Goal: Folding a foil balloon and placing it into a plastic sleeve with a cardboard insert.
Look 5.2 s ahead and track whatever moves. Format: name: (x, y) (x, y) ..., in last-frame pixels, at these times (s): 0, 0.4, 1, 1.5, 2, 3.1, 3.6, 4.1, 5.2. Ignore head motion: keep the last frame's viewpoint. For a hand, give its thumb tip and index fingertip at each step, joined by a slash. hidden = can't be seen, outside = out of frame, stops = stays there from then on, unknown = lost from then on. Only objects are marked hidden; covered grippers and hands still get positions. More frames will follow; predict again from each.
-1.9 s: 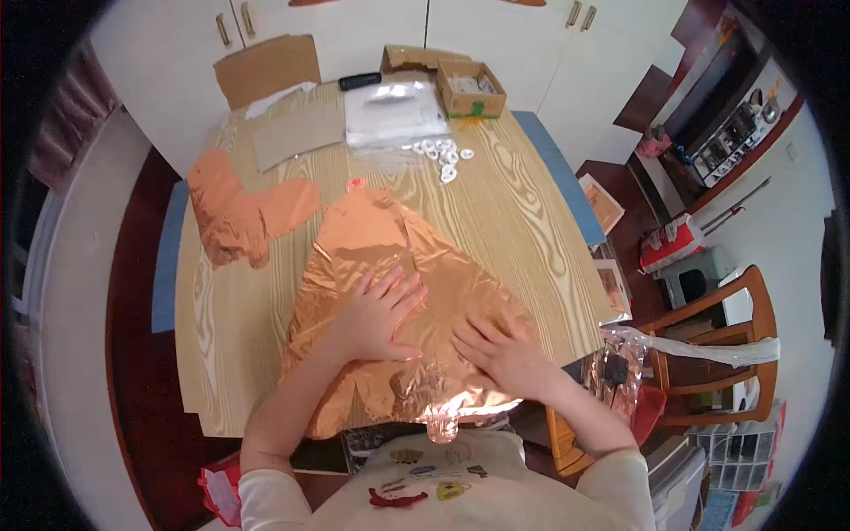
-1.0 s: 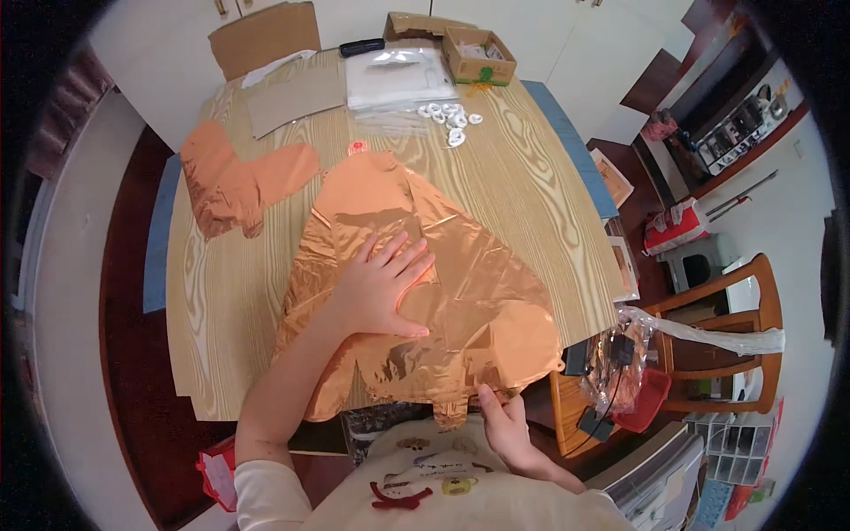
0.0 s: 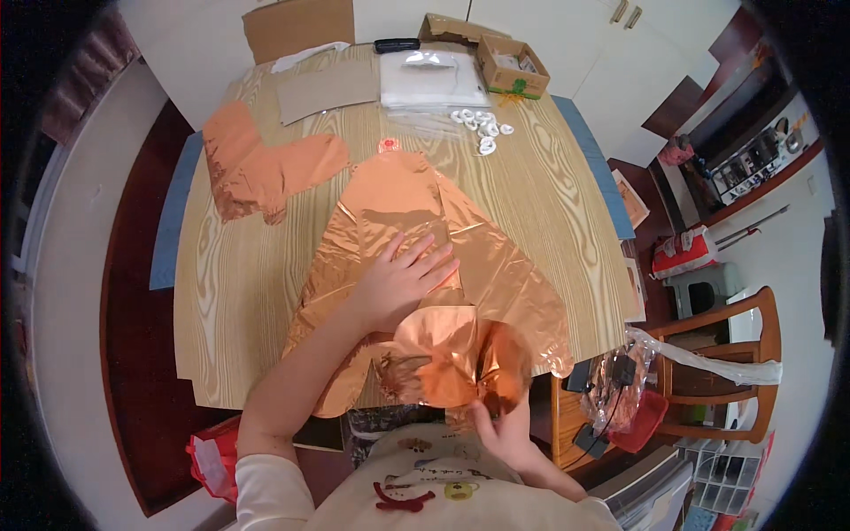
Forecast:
left hand: (426, 304)/(453, 260) (440, 335)/(454, 260) unknown
right hand: (472, 406)/(488, 367) (461, 416)/(482, 375) (503, 393)/(522, 364) (464, 411)/(449, 372) (450, 424)/(458, 367) (462, 362)/(478, 318) (457, 374)/(462, 327) (459, 382)/(457, 330) (459, 381)/(463, 318)

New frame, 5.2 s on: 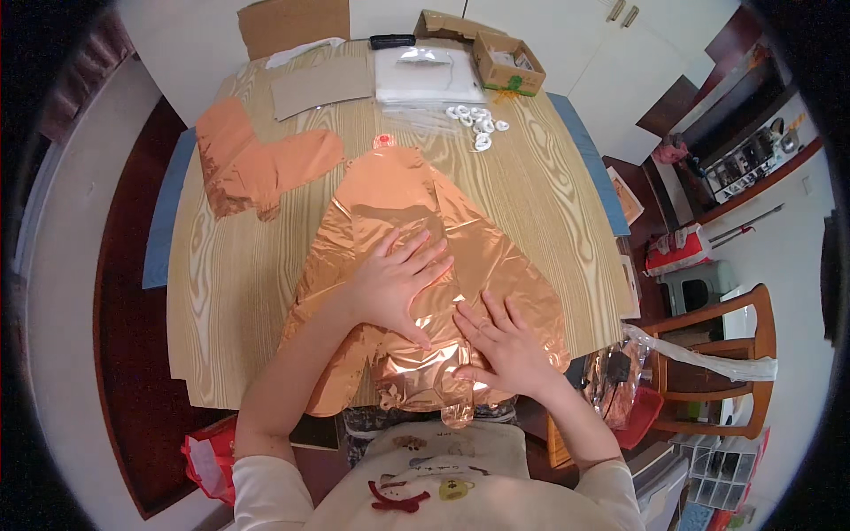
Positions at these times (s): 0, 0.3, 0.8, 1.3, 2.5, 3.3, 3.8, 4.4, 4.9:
right hand: (455, 378)/(459, 315) (457, 379)/(459, 303) (478, 438)/(461, 404) (492, 395)/(511, 361) (426, 414)/(421, 378) (474, 404)/(483, 384) (440, 413)/(429, 378) (434, 414)/(424, 382) (459, 377)/(460, 339)

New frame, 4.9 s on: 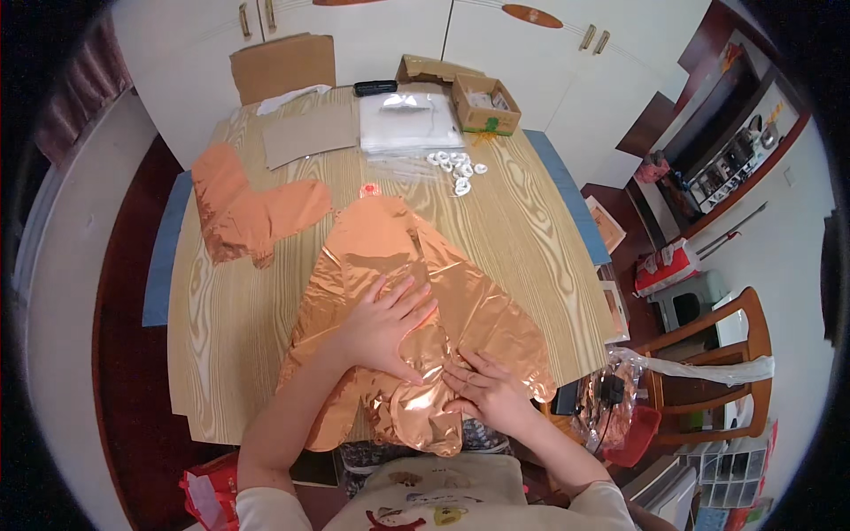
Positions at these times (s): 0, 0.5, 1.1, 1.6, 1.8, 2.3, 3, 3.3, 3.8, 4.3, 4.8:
large rose-gold foil balloon: (402, 327) (401, 326) (400, 326) (397, 327) (397, 327) (396, 325) (397, 325) (394, 326) (400, 327) (380, 325) (382, 325)
right hand: (449, 410)/(448, 375) (450, 419)/(447, 365) (470, 445)/(460, 425) (459, 369)/(452, 321) (458, 369)/(449, 322) (459, 371)/(449, 323) (514, 319)/(518, 290) (516, 321)/(520, 293) (507, 321)/(519, 282) (394, 339)/(404, 316) (468, 342)/(446, 328)

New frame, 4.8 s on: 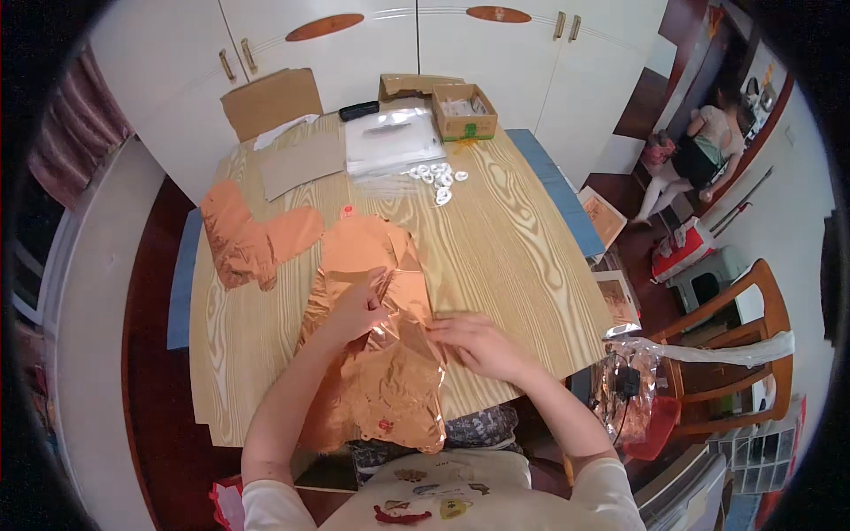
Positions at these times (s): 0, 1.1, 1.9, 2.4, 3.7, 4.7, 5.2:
left hand: (383, 314)/(382, 271) (434, 341)/(449, 307) (432, 351)/(431, 310) (431, 309)/(412, 273) (436, 324)/(427, 276) (428, 311)/(403, 234) (422, 299)/(400, 228)
right hand: (454, 345)/(431, 332) (459, 363)/(441, 360) (457, 362)/(442, 359) (459, 364)/(449, 361) (458, 362)/(448, 358) (464, 354)/(445, 343) (470, 368)/(449, 356)

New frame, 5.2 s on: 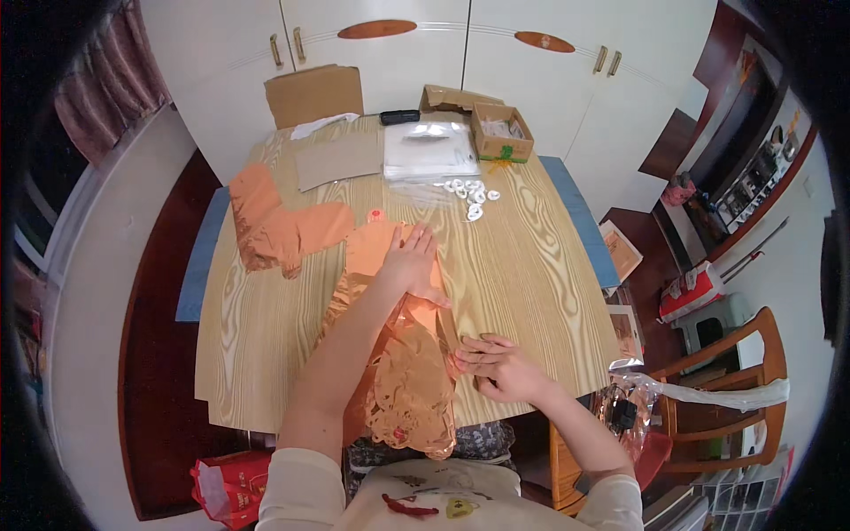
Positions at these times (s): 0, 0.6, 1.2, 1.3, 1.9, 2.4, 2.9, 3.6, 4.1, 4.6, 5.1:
left hand: (443, 309)/(430, 236) (357, 345)/(352, 313) (375, 347)/(373, 312) (374, 346)/(374, 312) (376, 348)/(378, 314) (378, 350)/(379, 314) (378, 347)/(379, 313) (407, 337)/(408, 303) (443, 293)/(444, 261) (447, 310)/(446, 258) (400, 325)/(384, 280)
right hand: (483, 380)/(464, 366) (451, 307)/(455, 280) (444, 309)/(456, 279) (443, 310)/(455, 279) (420, 240)/(428, 238) (428, 238)/(436, 239) (457, 324)/(458, 290) (443, 347)/(446, 305) (445, 357)/(438, 317) (439, 388)/(416, 367) (433, 393)/(409, 377)

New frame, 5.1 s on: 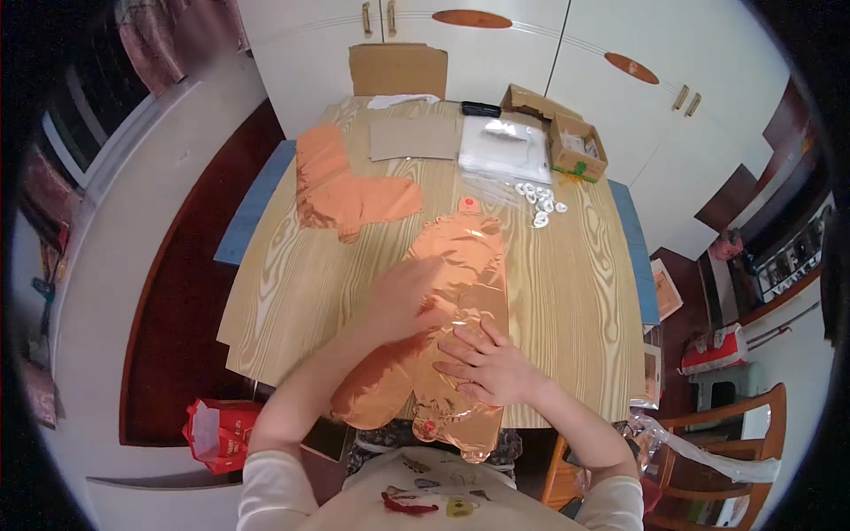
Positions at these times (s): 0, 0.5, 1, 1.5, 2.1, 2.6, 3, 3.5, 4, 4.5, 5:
large rose-gold foil balloon: (445, 329) (437, 334) (458, 331) stops
left hand: (445, 314)/(438, 265) (347, 416)/(352, 412) (476, 421)/(462, 414) (433, 339)/(434, 297) (428, 291)/(417, 241) (437, 318)/(426, 262) (441, 321)/(431, 263) (439, 322)/(429, 264) (437, 323)/(430, 266) (435, 311)/(426, 260) (431, 311)/(424, 252)
right hand: (460, 388)/(440, 367) (461, 386)/(439, 367) (481, 361)/(471, 333) (481, 374)/(464, 360) (478, 377)/(466, 366) (483, 355)/(472, 341) (494, 249)/(496, 236) (488, 250)/(488, 234) (459, 316)/(448, 290) (457, 373)/(442, 351) (456, 373)/(443, 356)

